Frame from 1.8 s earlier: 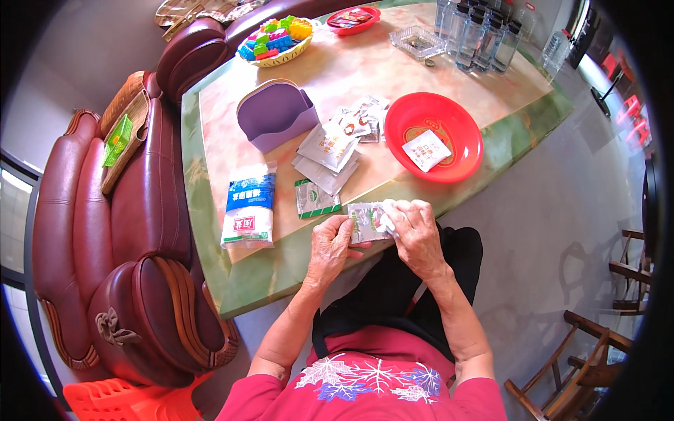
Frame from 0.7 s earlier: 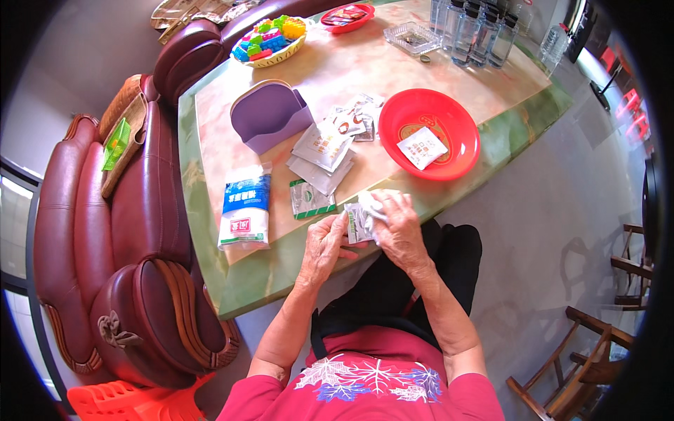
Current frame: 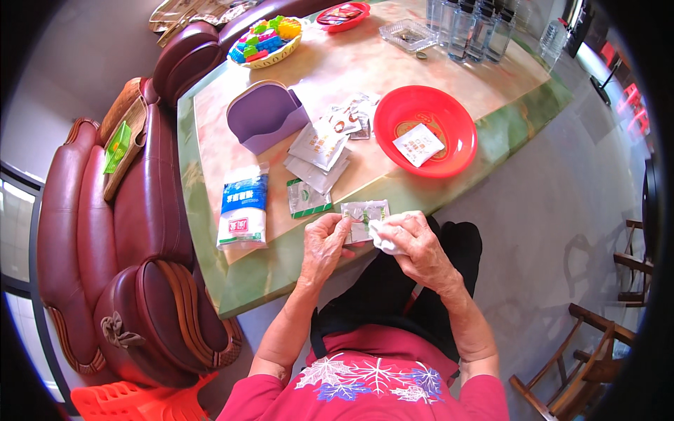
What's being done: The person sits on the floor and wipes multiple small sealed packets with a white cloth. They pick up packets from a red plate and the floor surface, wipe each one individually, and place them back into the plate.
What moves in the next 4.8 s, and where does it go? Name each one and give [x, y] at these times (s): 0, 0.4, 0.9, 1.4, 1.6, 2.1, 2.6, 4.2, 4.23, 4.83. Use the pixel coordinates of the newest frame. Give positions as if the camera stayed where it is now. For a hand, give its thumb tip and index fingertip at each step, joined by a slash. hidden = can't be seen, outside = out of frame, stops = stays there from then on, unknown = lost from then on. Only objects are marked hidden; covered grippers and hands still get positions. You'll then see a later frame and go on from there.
white cloth: [385, 235] [362, 213] [388, 214] [375, 209] [406, 206] [358, 214] [374, 220] [363, 225] [365, 222] [368, 210]
silver packet with green print: [363, 220] [352, 225] [363, 220] [356, 221] [366, 219] [350, 228] [359, 219] [358, 211] [356, 211] [349, 222]
right hand: [387, 248]/[377, 233] [366, 234]/[353, 209] [391, 232]/[385, 207] [380, 224]/[375, 200] [407, 218]/[407, 192] [363, 249]/[355, 213] [377, 239]/[374, 211] [364, 246]/[354, 226] [368, 243]/[357, 222] [366, 236]/[357, 208]

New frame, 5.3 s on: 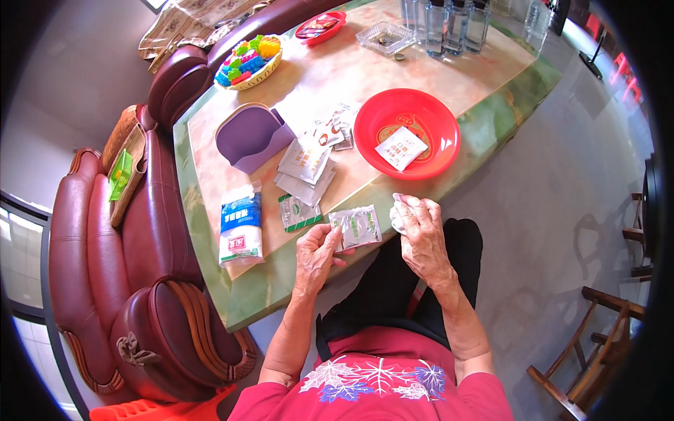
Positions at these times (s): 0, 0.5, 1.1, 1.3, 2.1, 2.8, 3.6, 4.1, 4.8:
white cloth: [398, 217] [349, 222] [406, 203] [354, 226] [346, 231] [352, 234] [363, 221] [365, 217] [369, 213]
silver packet with green print: [355, 226] [341, 232] [357, 216] hidden hidden [373, 212] [382, 203] [377, 216] [371, 233]
left hand: [338, 228]/[343, 228] [336, 229]/[342, 227] [339, 233]/[340, 226] [347, 247]/[349, 240] [350, 252]/[350, 249] [355, 252]/[351, 248] [364, 247]/[362, 238] [370, 253]/[365, 242] [368, 254]/[367, 245]
right hand: [403, 228]/[398, 204] [354, 245]/[344, 216] [408, 223]/[404, 188] [364, 246]/[353, 218] [357, 246]/[345, 232] [368, 247]/[349, 224] [376, 238]/[355, 217] [374, 238]/[359, 217] [372, 236]/[361, 216]

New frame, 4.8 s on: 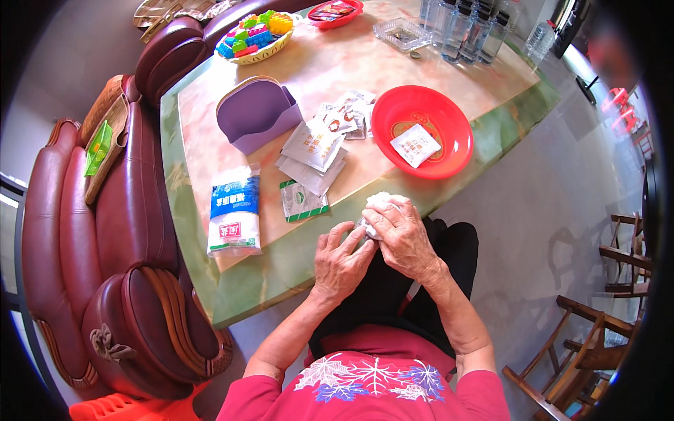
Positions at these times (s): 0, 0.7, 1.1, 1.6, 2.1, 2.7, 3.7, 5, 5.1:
white cloth: [377, 207] [364, 224] [396, 198] [392, 208] [438, 221] [429, 221] [432, 220] [363, 216] [363, 222]
silver packet with green print: [369, 227] [377, 224] [382, 222] [377, 221] [377, 220] [405, 144] [421, 136] stops
green-edged packet: [304, 201] [304, 201] [304, 201] [304, 201] [304, 201] [304, 201] [309, 205] [344, 220] [345, 220]
left hand: [371, 250]/[371, 241] [368, 254]/[371, 246] [371, 249]/[373, 242] [369, 248]/[372, 243] [366, 246]/[367, 243] [393, 141]/[391, 141] [314, 236]/[305, 213] [352, 260]/[350, 240] [352, 260]/[350, 240]
right hand: [378, 231]/[369, 210] [374, 236]/[361, 214] [400, 214]/[395, 187] [395, 225]/[391, 201] [431, 225]/[441, 207] [425, 226]/[435, 208] [432, 224]/[436, 209] [367, 236]/[358, 213] [370, 243]/[360, 221]

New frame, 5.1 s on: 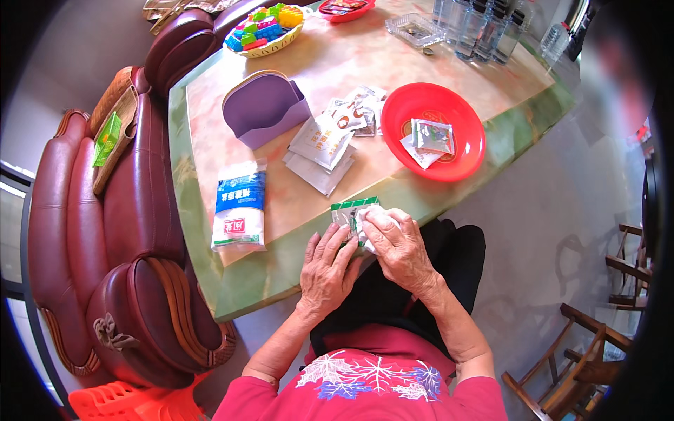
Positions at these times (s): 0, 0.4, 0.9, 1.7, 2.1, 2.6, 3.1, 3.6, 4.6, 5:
white cloth: [370, 222] [364, 193] [373, 200] [358, 233] [370, 200] [345, 220] [351, 214] [354, 205] [392, 202] [382, 225]
left hand: [357, 260]/[356, 239] [357, 259]/[356, 238] [357, 259]/[355, 237] [369, 262]/[368, 245] [372, 262]/[369, 236] [367, 270]/[371, 243] [371, 271]/[373, 243] [371, 270]/[374, 248] [371, 259]/[367, 236] [367, 256]/[366, 244]
right hand: [376, 243]/[367, 220] [362, 214]/[358, 189] [376, 218]/[372, 194] [363, 242]/[356, 224] [371, 210]/[364, 185] [350, 229]/[340, 213] [360, 224]/[353, 207] [358, 220]/[352, 204] [388, 201]/[393, 172] [385, 247]/[375, 217]

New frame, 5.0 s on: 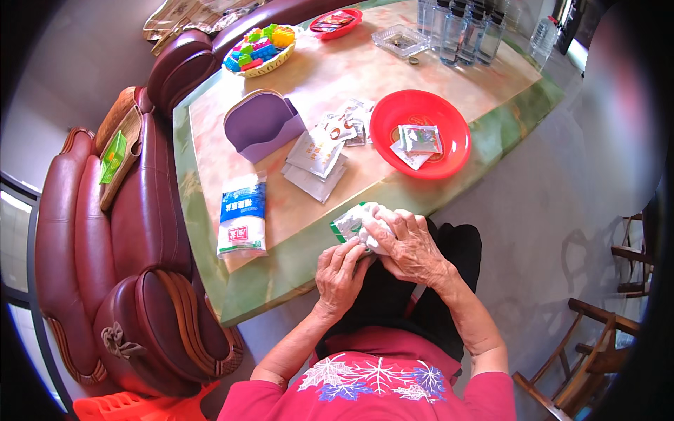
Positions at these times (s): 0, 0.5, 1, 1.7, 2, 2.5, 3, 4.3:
white cloth: [376, 227] [427, 234] [347, 214] [355, 221] [367, 219] [351, 224] [359, 249] [423, 231]
green-edged packet: [351, 224] [361, 220] [347, 240] [353, 242] [358, 232] [353, 244] [368, 223] [394, 169]
left hand: [364, 259]/[362, 246] [342, 232]/[338, 229] [344, 228]/[344, 214] [345, 231]/[345, 214] [347, 229]/[345, 213] [345, 230]/[346, 215] [346, 232]/[344, 215] [373, 164]/[369, 149]
right hand: [381, 248]/[369, 220] [428, 232]/[434, 208] [351, 226]/[349, 204] [359, 238]/[351, 212] [378, 235]/[374, 208] [358, 239]/[351, 211] [359, 261]/[349, 238] [421, 243]/[431, 217]

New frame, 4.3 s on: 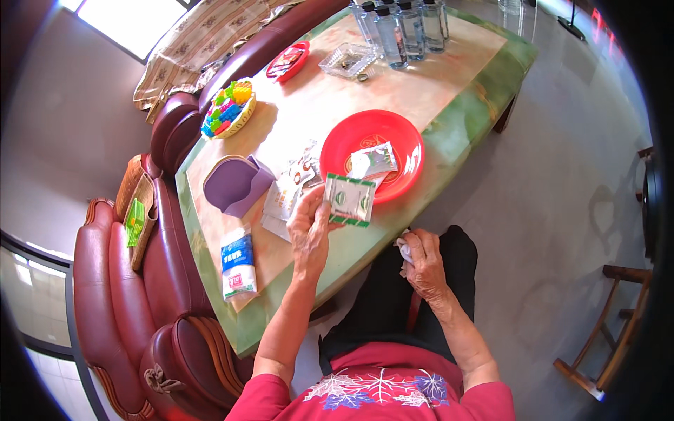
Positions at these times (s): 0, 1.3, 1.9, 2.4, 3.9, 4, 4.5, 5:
white cloth: [404, 248] [408, 248] [410, 249] [409, 248] [323, 252] [325, 236] [322, 259] [337, 229]
green-edged packet: [350, 200] [364, 165] stops
white packet with brown rings: [305, 171] [305, 171] [301, 167] [329, 217] hidden [324, 259] [324, 256] [325, 254]
left hand: [327, 202]/[325, 186] [298, 210]/[287, 199] [308, 173]/[301, 171] [322, 234]/[323, 229] [340, 284]/[339, 278] stops
right hand: [408, 259]/[407, 234] [415, 252]/[409, 232] [414, 251]/[410, 233] [414, 251]/[410, 233] [330, 259]/[319, 244] [332, 250]/[322, 234] [332, 270]/[317, 259] [344, 242]/[331, 222]

